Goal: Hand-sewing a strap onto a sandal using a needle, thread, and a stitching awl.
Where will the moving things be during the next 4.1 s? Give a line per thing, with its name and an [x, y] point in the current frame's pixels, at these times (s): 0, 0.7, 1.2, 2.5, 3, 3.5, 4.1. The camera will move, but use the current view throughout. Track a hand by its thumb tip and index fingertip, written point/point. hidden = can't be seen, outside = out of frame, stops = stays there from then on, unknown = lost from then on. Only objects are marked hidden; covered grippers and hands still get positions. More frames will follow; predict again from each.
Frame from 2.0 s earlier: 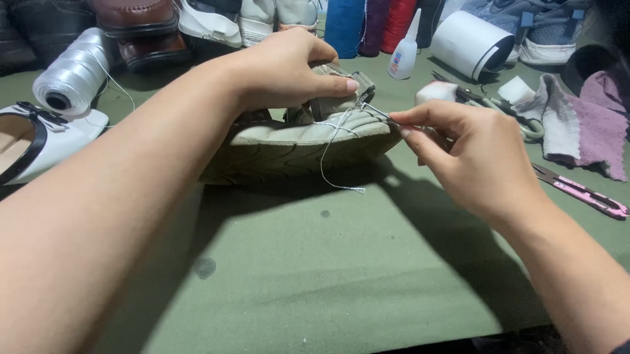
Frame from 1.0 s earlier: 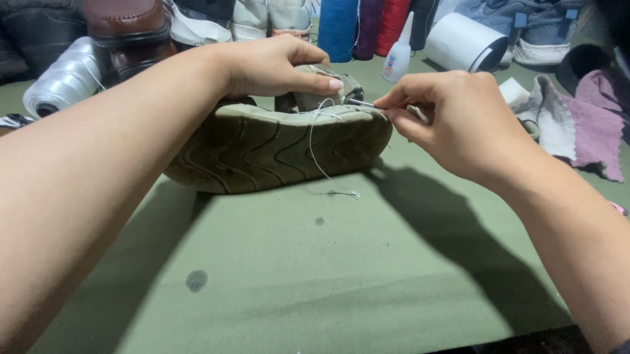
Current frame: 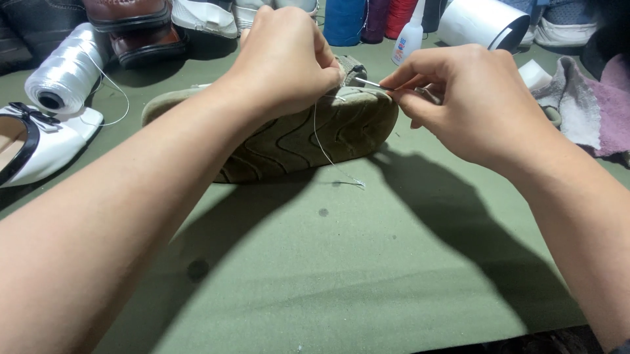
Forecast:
wooden-handled stitching awl: [425, 94] [407, 94] [395, 90] [415, 87] [396, 84] [411, 90] [401, 90]
length of white thread: [316, 136] [316, 132] [316, 132] [314, 133] [315, 132] [323, 127] [321, 124]
left hand: [334, 71]/[334, 77] [338, 72]/[335, 76] [333, 64]/[338, 67] [327, 69]/[329, 73] [326, 59]/[333, 65] [315, 72]/[317, 82] [331, 65]/[323, 69]
right hand: [404, 99]/[386, 94] [384, 93]/[376, 88] [386, 92]/[368, 87] [397, 88]/[382, 89] [378, 85]/[366, 79] [384, 90]/[354, 74] [387, 96]/[360, 66]

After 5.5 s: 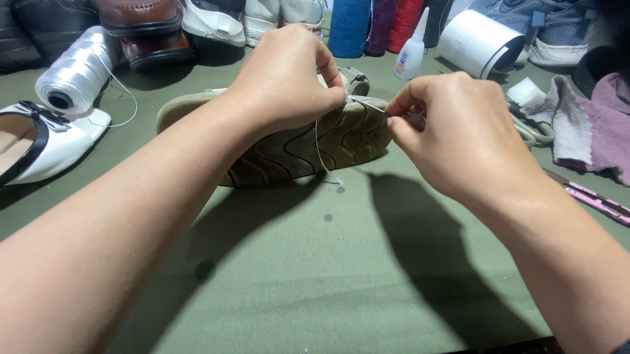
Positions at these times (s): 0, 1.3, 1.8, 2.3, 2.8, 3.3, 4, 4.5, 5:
beige strap sandal: [293, 140] [307, 125] [298, 92] [301, 125] [282, 128] [281, 129] [282, 132] [285, 138] [287, 137]
wooden-handled stitching awl: [415, 120] [454, 152] [481, 166] [511, 182] stops
length of white thread: [318, 138] [404, 138] [404, 138] [404, 138] [325, 156] [337, 153] [342, 152] [341, 149] [347, 145]
left hand: [335, 87]/[336, 97] [306, 164]/[276, 75] [276, 75]/[318, 21] [314, 159]/[306, 95] [329, 109]/[340, 122] [326, 113]/[332, 130] [334, 116]/[333, 115] [340, 113]/[334, 112] [336, 100]/[333, 88]
right hand: [401, 119]/[391, 123] [453, 138]/[449, 129] [360, 96]/[357, 86] [367, 143]/[370, 136] [362, 146]/[371, 141] [368, 143]/[377, 142] [366, 154]/[369, 164] [373, 153]/[373, 158] [374, 155]/[371, 159]

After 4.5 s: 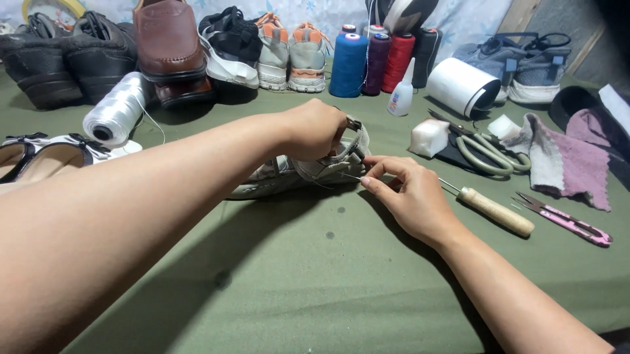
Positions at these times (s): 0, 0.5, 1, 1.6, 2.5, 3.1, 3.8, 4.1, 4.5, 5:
beige strap sandal: [290, 167] [293, 167] [294, 166] [288, 158] [286, 156] [280, 156] [281, 158] [285, 152] [286, 154] [297, 124]
length of white thread: [340, 177] [345, 173] [348, 175] [363, 198] [359, 199] [361, 204] [361, 205] [361, 202] [326, 181] [314, 143]
left hand: [339, 146]/[333, 145] [336, 135]/[333, 124] [333, 135]/[324, 118] [314, 18]/[304, 27] [320, 174]/[314, 116] [318, 184]/[330, 170] [329, 196]/[326, 179] [348, 149]/[327, 134] [357, 128]/[325, 147] [330, 99]/[324, 62]
right hand: [367, 180]/[367, 185] [368, 182]/[365, 186] [369, 187]/[366, 189] [392, 159]/[392, 163] [333, 130]/[343, 139] [329, 123]/[361, 151] [399, 58]/[366, 79] [373, 162]/[375, 164] [338, 188]/[360, 157] [355, 148]/[368, 126]

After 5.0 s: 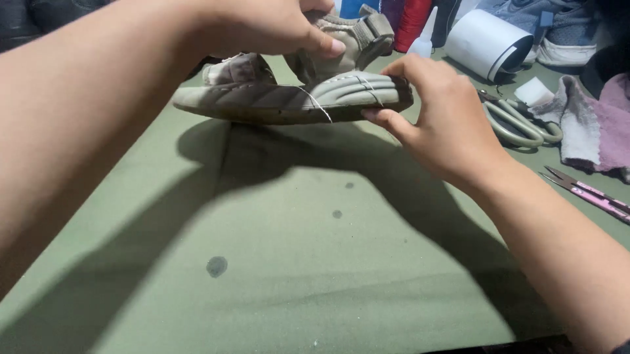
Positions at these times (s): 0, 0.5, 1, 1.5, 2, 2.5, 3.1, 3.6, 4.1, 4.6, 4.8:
beige strap sandal: [300, 84] [299, 87] [295, 92] [295, 94] [294, 99] [293, 126] [290, 134] [283, 136] [283, 134] [298, 128] [298, 127]
length of white thread: [320, 106] [320, 106] [374, 122] [375, 127] [374, 130] [367, 162] [369, 175] [360, 148] [361, 139] [361, 159] [358, 158]
left hand: [341, 51]/[332, 6] [341, 122]/[348, 90] [337, 101]/[332, 109] [339, 105]/[331, 116] [352, 134]/[333, 119] [343, 156]/[329, 77] [339, 137]/[341, 147] [339, 163]/[333, 173] [335, 163]/[329, 183] [343, 118]/[349, 103] [343, 122]/[349, 107]
right hand: [369, 112]/[386, 85] [374, 129]/[382, 108] [368, 97]/[368, 113] [368, 104]/[363, 100] [362, 99]/[362, 96] [366, 110]/[359, 108] [382, 112]/[387, 114] [364, 98]/[372, 102] [364, 85]/[375, 91] [406, 94]/[418, 106] [357, 169]/[364, 172]

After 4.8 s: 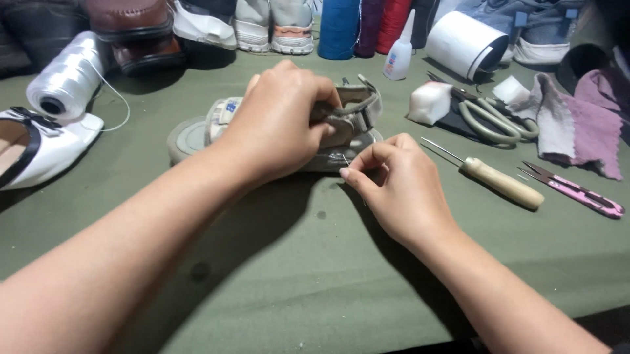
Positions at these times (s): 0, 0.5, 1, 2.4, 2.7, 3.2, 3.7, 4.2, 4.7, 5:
beige strap sandal: [285, 133] [275, 138] [280, 128] [294, 112] [291, 111] [287, 113] [290, 107] [293, 110] [284, 113] [289, 113]
length of white thread: [345, 162] [333, 228] [342, 224] [285, 166] [274, 171] [310, 103] [273, 104] [293, 126] stops
sewing needle: hidden hidden hidden hidden hidden hidden hidden [441, 150] [282, 95] [288, 113]
left hand: [330, 128]/[336, 113] [326, 166]/[317, 175] [362, 109]/[329, 168] [255, 105]/[264, 112] [262, 114]/[259, 131] [269, 117]/[265, 125] [269, 111]/[265, 123] [261, 115]/[256, 121] [263, 117]/[255, 121] [265, 113]/[257, 116]
right hand: [345, 173]/[352, 176] [396, 83]/[388, 100] [357, 114]/[358, 115] [293, 100]/[295, 106] [306, 92]/[312, 117] [314, 53]/[316, 60] [277, 85]/[283, 118] [461, 153]/[458, 153] [297, 95]/[292, 102] [306, 109]/[299, 118]

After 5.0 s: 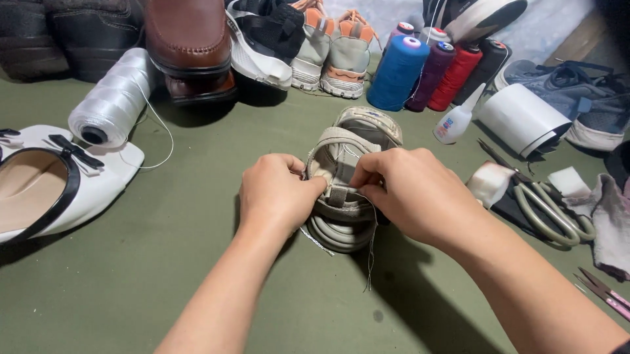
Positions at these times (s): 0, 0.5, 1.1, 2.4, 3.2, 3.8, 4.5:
sewing needle: [348, 187] [344, 189] [344, 189] [343, 190] [345, 186] [339, 183] [333, 180]
right hand: [370, 188]/[359, 194] [370, 188]/[356, 196] [366, 189]/[353, 194] [368, 192]/[359, 196] [368, 193]/[361, 194] [430, 210]/[427, 200] [349, 182]/[342, 179]

